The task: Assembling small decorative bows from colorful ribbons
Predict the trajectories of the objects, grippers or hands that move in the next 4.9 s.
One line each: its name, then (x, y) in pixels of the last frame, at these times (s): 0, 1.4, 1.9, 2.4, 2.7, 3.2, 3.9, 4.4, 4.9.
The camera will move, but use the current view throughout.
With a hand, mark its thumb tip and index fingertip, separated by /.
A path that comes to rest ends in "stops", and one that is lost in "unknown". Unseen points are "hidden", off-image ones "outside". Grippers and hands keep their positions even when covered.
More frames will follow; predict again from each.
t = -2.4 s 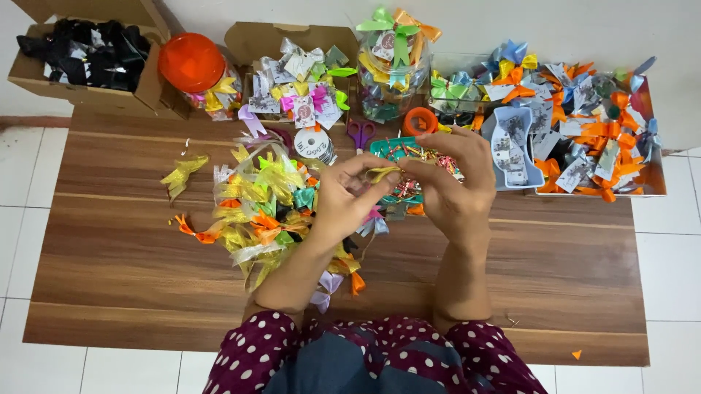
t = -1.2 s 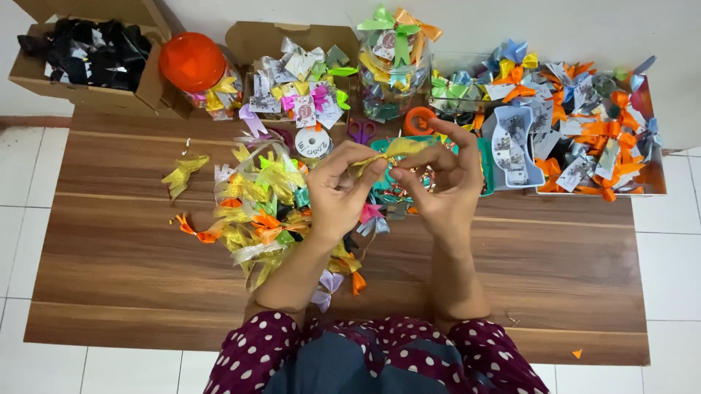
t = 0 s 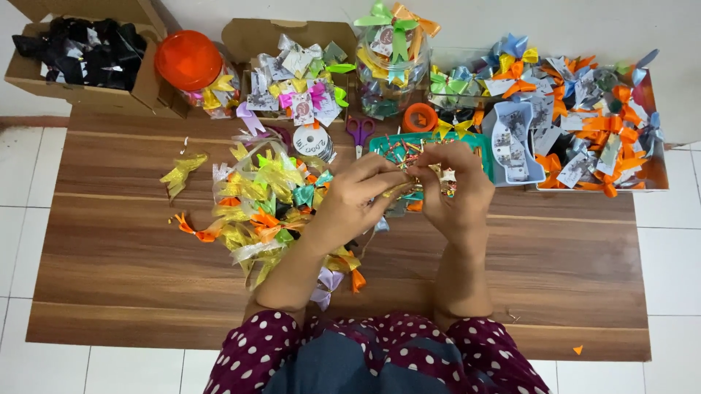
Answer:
sheer gold ribbon bow with twist tie: (403, 186) (400, 183) (398, 189) (408, 201) (415, 200) (410, 187) (405, 171) (395, 162) (397, 162)
left hand: (406, 182)/(411, 181) (410, 183)/(415, 174) (409, 185)/(410, 182) (408, 198)/(416, 195) (405, 197)/(420, 200) (402, 183)/(413, 185) (410, 185)/(405, 172) (395, 169)/(397, 168) (399, 168)/(395, 171)
right hand: (412, 160)/(425, 148) (414, 169)/(416, 179) (420, 161)/(420, 175) (410, 181)/(419, 177) (428, 179)/(414, 177) (411, 194)/(436, 182) (417, 172)/(449, 138) (399, 174)/(433, 132) (405, 175)/(417, 132)

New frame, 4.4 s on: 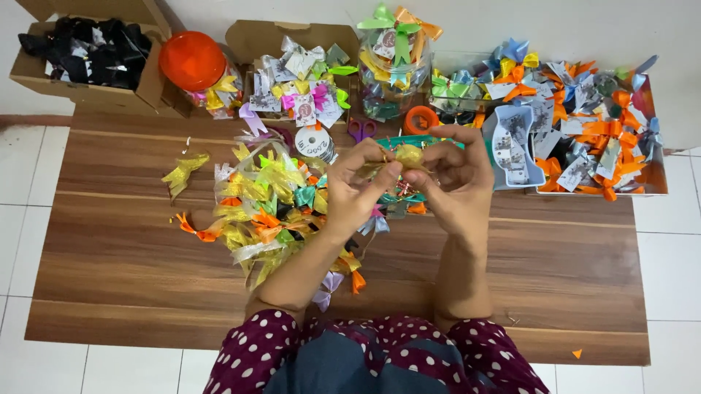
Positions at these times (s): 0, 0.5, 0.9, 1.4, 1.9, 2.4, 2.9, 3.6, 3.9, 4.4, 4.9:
sheer gold ribbon bow with twist tie: (399, 161) (400, 161) (410, 166) (401, 178) (397, 165) (395, 179) (427, 207) (401, 160) (405, 161) (409, 165) (397, 154)
left hand: (398, 167)/(400, 167) (402, 166)/(398, 169) (410, 175)/(407, 164) (417, 177)/(417, 172) (401, 171)/(401, 165) (402, 180)/(409, 172) (422, 204)/(427, 203) (384, 159)/(390, 157) (391, 160)/(397, 158) (406, 170)/(408, 164) (389, 156)/(392, 155)
right hand: (402, 173)/(436, 131) (408, 174)/(421, 131) (418, 160)/(428, 157) (408, 168)/(412, 169) (415, 153)/(402, 178) (416, 150)/(408, 175) (421, 180)/(426, 172) (393, 174)/(399, 168) (414, 185)/(411, 144) (414, 164)/(414, 155) (410, 169)/(424, 156)

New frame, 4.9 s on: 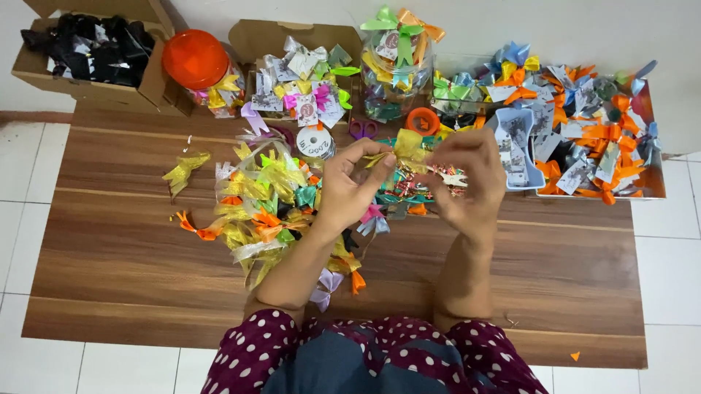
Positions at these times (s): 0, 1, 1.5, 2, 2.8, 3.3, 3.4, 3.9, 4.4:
sheer gold ribbon bow with twist tie: (400, 154) (410, 163) (424, 166) (424, 162) (427, 171) (421, 174) (423, 173) (424, 172) (425, 161)
left hand: (392, 157)/(395, 155) (401, 172)/(404, 165) (397, 168)/(400, 169) (406, 175)/(405, 157) (405, 177)/(409, 174) (407, 178)/(404, 172) (408, 179)/(410, 174) (413, 180)/(414, 175) (405, 181)/(415, 176)
right hand: (413, 169)/(428, 157) (418, 175)/(456, 117) (426, 155)/(433, 156) (424, 156)/(432, 161) (425, 167)/(435, 166) (421, 173)/(426, 171) (424, 170)/(430, 171) (423, 170)/(428, 172) (427, 157)/(430, 161)

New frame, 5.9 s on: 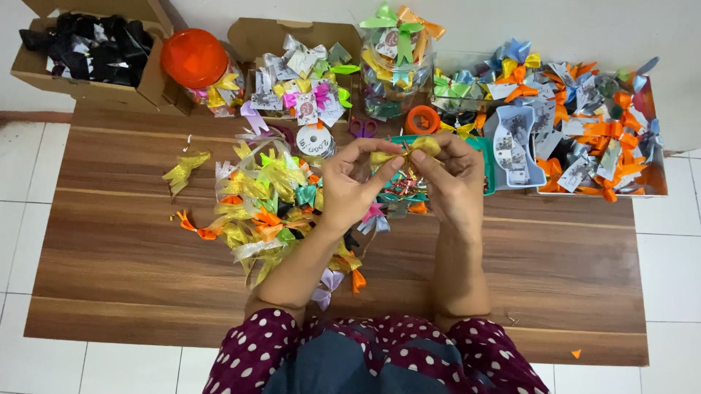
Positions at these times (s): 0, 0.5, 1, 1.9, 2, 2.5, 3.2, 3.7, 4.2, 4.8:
sheer gold ribbon bow with twist tie: (406, 154) (392, 150) (399, 151) (401, 165) (400, 165) (411, 162) (405, 153) (398, 150) (398, 155) (396, 161)
left hand: (404, 160)/(398, 146) (392, 151)/(385, 146) (398, 155)/(389, 142) (409, 167)/(408, 157) (408, 167)/(404, 157) (407, 169)/(408, 159) (402, 158)/(399, 151) (392, 153)/(389, 149) (400, 157)/(397, 149) (399, 168)/(403, 158)
right hand: (413, 151)/(418, 147) (407, 162)/(407, 154) (402, 163)/(400, 172) (411, 160)/(426, 156) (412, 159)/(427, 155) (414, 158)/(427, 149) (408, 154)/(430, 123) (404, 157)/(397, 172) (411, 155)/(399, 174) (416, 149)/(401, 171)

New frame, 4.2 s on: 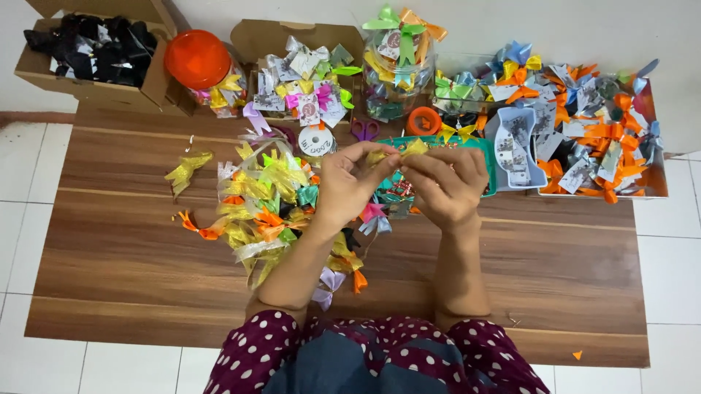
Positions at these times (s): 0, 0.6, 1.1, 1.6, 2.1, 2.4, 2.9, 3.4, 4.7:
sheer gold ribbon bow with twist tie: (400, 154) (398, 161) (406, 170) (400, 150) (405, 162) (406, 157) (402, 148) (400, 147) (397, 138)
left hand: (402, 157)/(399, 149) (401, 168)/(405, 158) (402, 179)/(404, 171) (396, 159)/(395, 150) (401, 170)/(401, 159) (406, 160)/(403, 148) (399, 151)/(391, 144) (397, 150)/(395, 144) (397, 143)/(390, 137)
right hand: (413, 155)/(401, 174) (418, 149)/(403, 170) (430, 157)/(412, 176) (414, 154)/(409, 173) (408, 164)/(421, 155) (410, 147)/(424, 154) (395, 165)/(422, 128) (399, 158)/(409, 137) (397, 155)/(421, 125)

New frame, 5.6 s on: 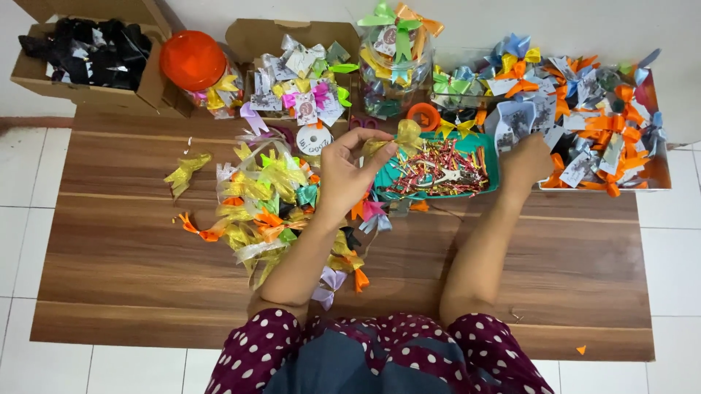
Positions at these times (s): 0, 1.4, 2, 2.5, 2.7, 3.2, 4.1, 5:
sheer gold ribbon bow with twist tie: (396, 140) (383, 134) (392, 140) (406, 142) (400, 138) (395, 143) (401, 164) (410, 151)
left hand: (396, 146)/(390, 135) (377, 141)/(373, 130) (388, 149)/(383, 137) (409, 171)/(404, 149) (397, 155)/(394, 150) (392, 153)/(392, 148) (408, 168)/(408, 159) (399, 156)/(397, 148)
right hand: (515, 158)/(523, 150) (409, 166)/(414, 159) (404, 162)/(411, 155) (414, 145)/(426, 148) (414, 143)/(419, 140) (411, 160)/(406, 168) (414, 164)/(408, 157) (413, 168)/(424, 122)

